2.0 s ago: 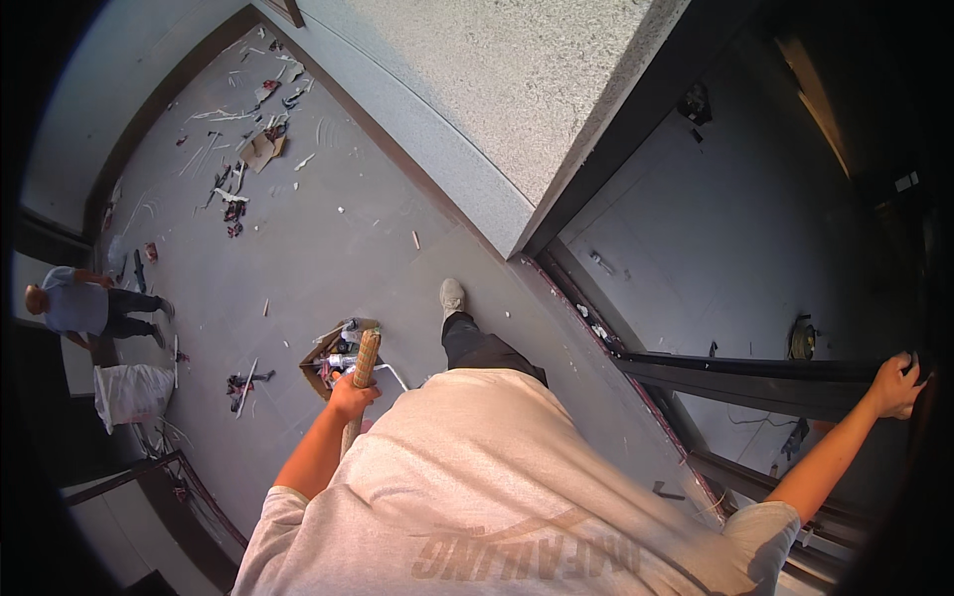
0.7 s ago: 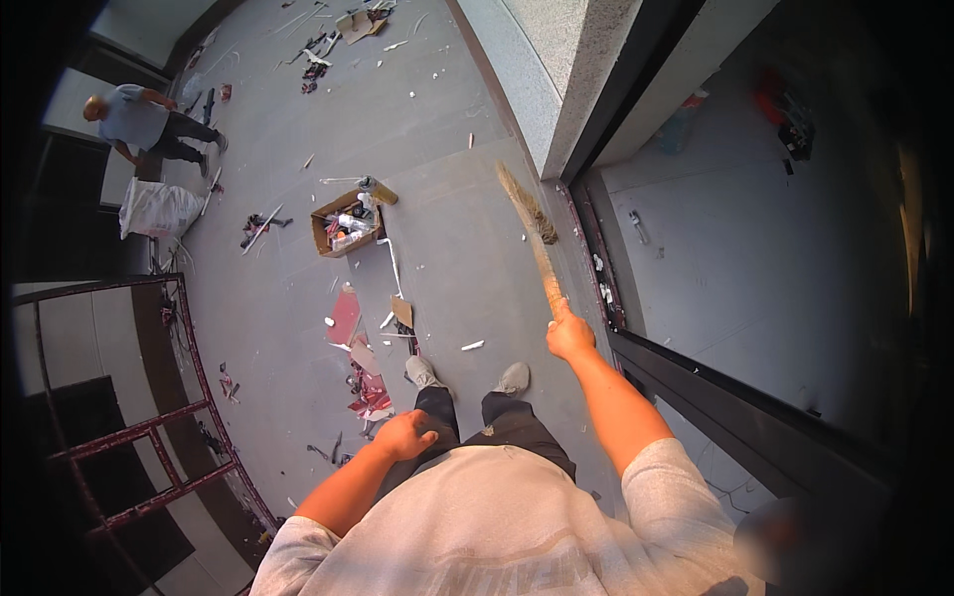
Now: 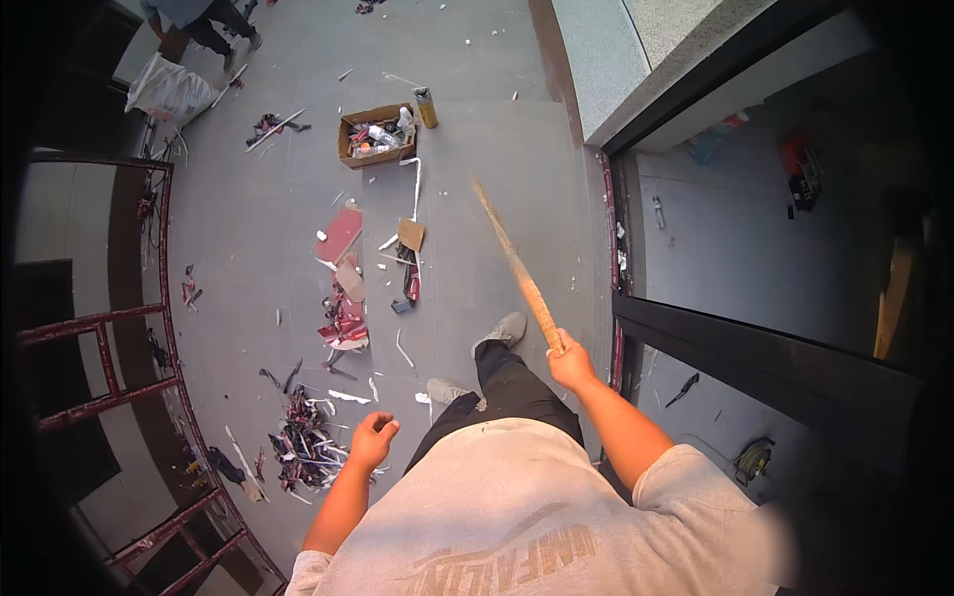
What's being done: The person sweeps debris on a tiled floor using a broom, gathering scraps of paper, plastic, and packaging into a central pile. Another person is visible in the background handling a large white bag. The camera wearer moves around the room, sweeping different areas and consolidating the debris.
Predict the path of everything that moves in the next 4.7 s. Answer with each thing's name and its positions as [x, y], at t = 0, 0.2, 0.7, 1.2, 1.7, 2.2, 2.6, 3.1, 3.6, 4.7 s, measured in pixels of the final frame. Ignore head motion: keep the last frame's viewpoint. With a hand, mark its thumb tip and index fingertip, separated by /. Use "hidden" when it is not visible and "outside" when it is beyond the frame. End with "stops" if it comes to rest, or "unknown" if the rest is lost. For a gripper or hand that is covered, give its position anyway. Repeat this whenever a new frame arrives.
straw broom: [519, 271] [575, 303] [523, 304] [361, 236] [388, 248] [335, 291] [387, 450] [385, 429] [346, 403] [331, 332]
left hand: [404, 422]/[399, 418] [383, 454]/[380, 453] [365, 493]/[366, 493] [391, 503]/[393, 503] [432, 492]/[435, 491] [436, 490]/[440, 488] [453, 500]/[457, 498] [511, 517]/[518, 514] [493, 506]/[498, 502] [422, 492]/[428, 491]
right hand: [543, 357]/[550, 338] [576, 357]/[582, 352] [524, 343]/[524, 344] [397, 279]/[398, 277] [415, 276]/[418, 276] [380, 320]/[382, 317] [418, 434]/[421, 426] [379, 394]/[385, 387] [348, 379]/[346, 365] [336, 289]/[336, 274]

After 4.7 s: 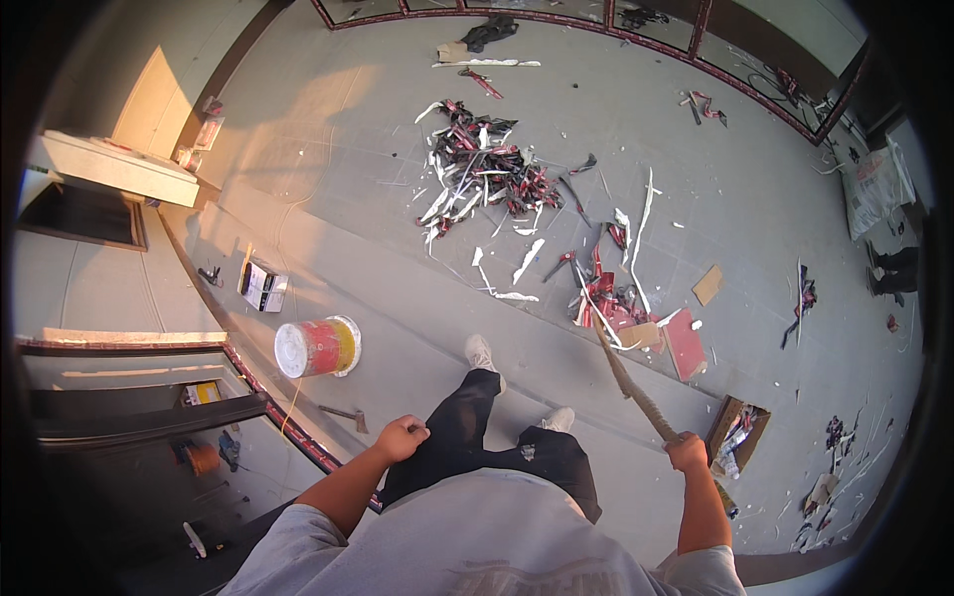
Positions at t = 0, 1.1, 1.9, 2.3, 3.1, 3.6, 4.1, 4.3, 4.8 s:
straw broom: [632, 387] [376, 200] [558, 244] [602, 239] [575, 286] [617, 279] [506, 186] [474, 165] [372, 145]
left hand: [425, 432]/[422, 430] [454, 339]/[444, 332] [480, 352]/[463, 342] [493, 362]/[475, 351] [492, 368]/[474, 356] [474, 345]/[460, 336] [401, 295]/[401, 298] [375, 292]/[374, 300] [347, 245]/[351, 251]
right hand: [667, 444]/[678, 440] [406, 220]/[412, 219] [606, 265]/[613, 255] [639, 280]/[648, 273] [636, 299]/[637, 289] [657, 322]/[672, 307] [566, 214]/[582, 213] [530, 183]/[546, 180] [413, 139]/[427, 133]

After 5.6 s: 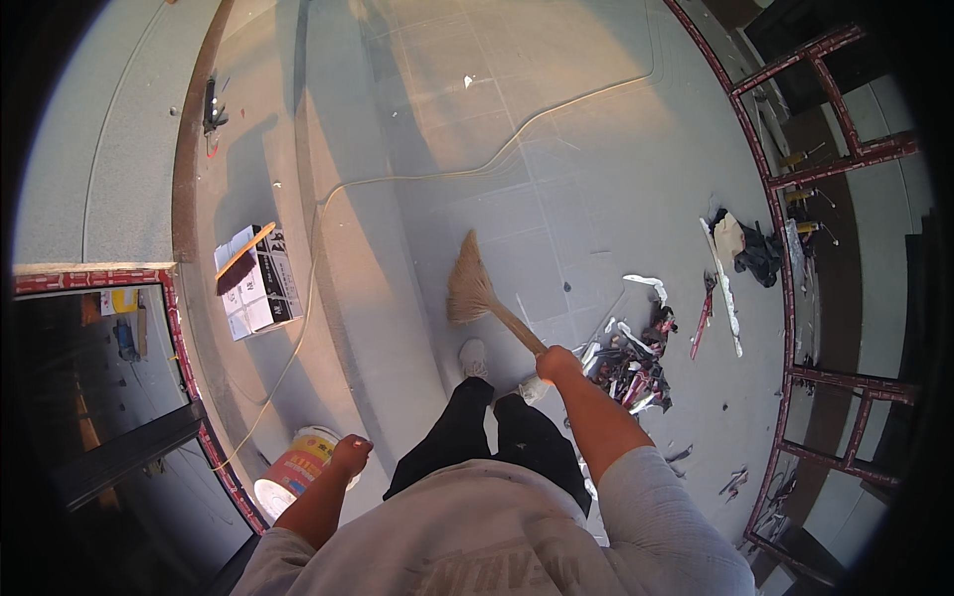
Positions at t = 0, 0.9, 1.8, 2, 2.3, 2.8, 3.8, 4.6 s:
straw broom: [495, 307] [670, 453] [494, 50] [471, 40] [514, 36] [670, 170] [714, 267] [763, 203]
heap of red, black and white scraps: [632, 370] [695, 468] hidden hidden hidden hidden [631, 481] [631, 481]
left hand: [370, 443]/[367, 446] [464, 356]/[453, 350] [375, 271]/[379, 277] [428, 372]/[428, 376] [447, 282]/[451, 285] [425, 190]/[425, 195] [540, 140]/[534, 142] [657, 68]/[651, 69]
right hand: [543, 359]/[551, 363] [653, 497]/[650, 504] [538, 84]/[546, 91] [508, 62]/[513, 69] [553, 58]/[557, 64] [680, 205]/[678, 213] [715, 318]/[709, 324] [756, 246]/[754, 255]

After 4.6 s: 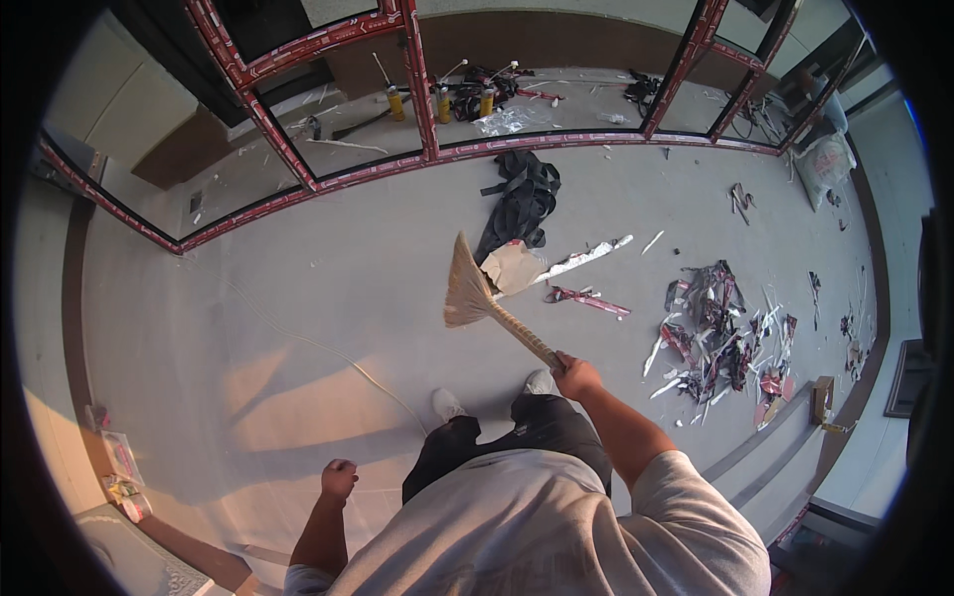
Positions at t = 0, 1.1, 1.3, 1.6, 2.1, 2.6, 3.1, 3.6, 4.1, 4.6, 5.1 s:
straw broom: [493, 310] [602, 271] [606, 278] [674, 280] [651, 313] [763, 311] [735, 264] [704, 202] [791, 258] [736, 238] [757, 284]
torn brown and red cardboard sheet: [511, 267] [511, 267] [511, 267] [511, 267] [511, 267] [511, 267] [511, 267] [511, 267] [806, 250] [789, 289] [789, 289]
left hand: [355, 466]/[355, 466] [488, 359]/[480, 359] [451, 350]/[444, 351] [413, 303]/[411, 306] [501, 284]/[493, 288] [598, 283]/[587, 282] [626, 234]/[617, 234] [703, 150]/[697, 151] [663, 174]/[657, 175] [727, 162]/[720, 162] [686, 144]/[682, 143]
right hand: [557, 371]/[562, 354] [645, 327]/[644, 325] [647, 319]/[646, 324] [683, 322]/[684, 329] [693, 347]/[689, 349] [769, 346]/[769, 350] [738, 320]/[733, 333] [717, 237]/[715, 241] [786, 272]/[783, 274] [744, 275]/[740, 276] [742, 307]/[740, 317]

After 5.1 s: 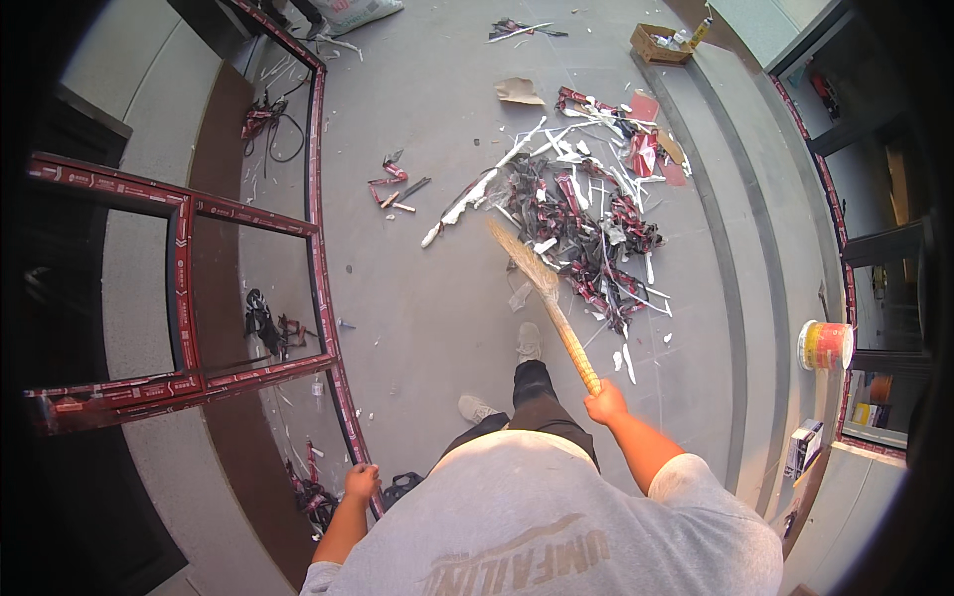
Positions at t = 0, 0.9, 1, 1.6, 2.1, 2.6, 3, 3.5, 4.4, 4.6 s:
straw broom: [553, 307] [640, 338] [634, 308] [526, 95] [560, 114] [657, 241] [585, 79] [604, 70] [670, 104] [637, 59]
heap of red, black and white scraps: [581, 231] [581, 231] [581, 231] [560, 151] [591, 170] [591, 170] [557, 104] [511, 49] stops
red rectangular cardboard piece: [644, 106] [644, 106] [644, 106] [644, 106] [644, 106] [644, 106] [644, 106] [644, 106] [644, 106] [636, 85]
left hand: [375, 465]/[376, 469] [426, 335]/[421, 336] [429, 330]/[422, 331] [361, 260]/[358, 265] [369, 208]/[368, 215] [408, 159]/[406, 167] [449, 165]/[442, 174] [438, 185]/[435, 193] [567, 84]/[561, 90] [569, 80]/[561, 86]
right hand: [592, 398]/[600, 385] [620, 346]/[621, 347] [613, 318]/[613, 320] [536, 96]/[537, 98] [592, 169]/[595, 167] [639, 244]/[638, 247] [580, 90]/[578, 92] [621, 107]/[627, 110] [652, 98]/[650, 103] [625, 60]/[623, 64]

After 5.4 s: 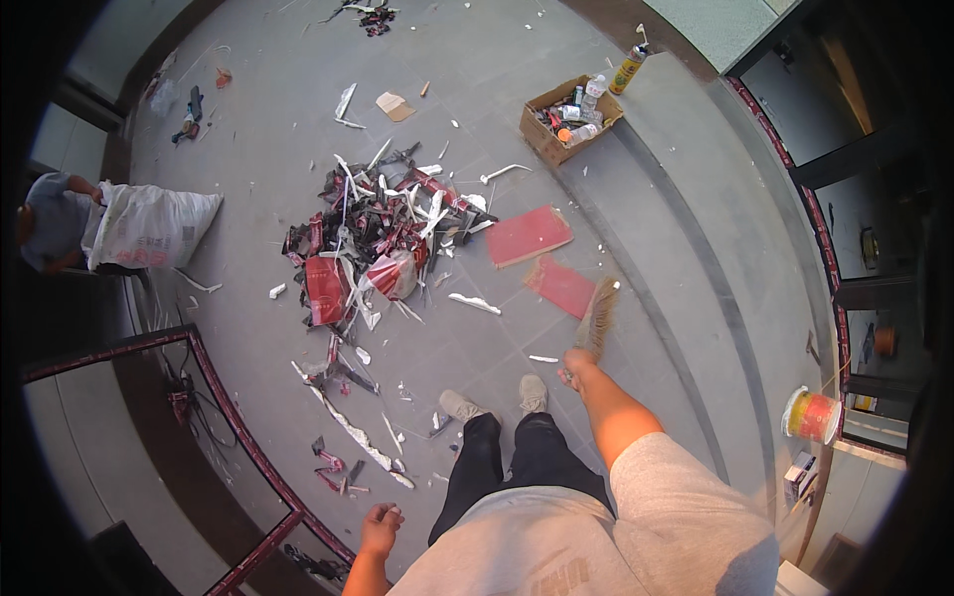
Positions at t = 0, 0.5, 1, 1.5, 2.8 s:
straw broom: [590, 331] [447, 236] [563, 389] [425, 292] [418, 421]
left hand: [396, 510]/[397, 508] [388, 528]/[390, 527] [383, 491]/[385, 489] [392, 519]/[395, 520] [538, 492]/[537, 492]
right hand: [565, 357]/[564, 354] [497, 307]/[499, 287] [541, 405]/[540, 408] [401, 299]/[403, 302] [508, 379]/[510, 377]

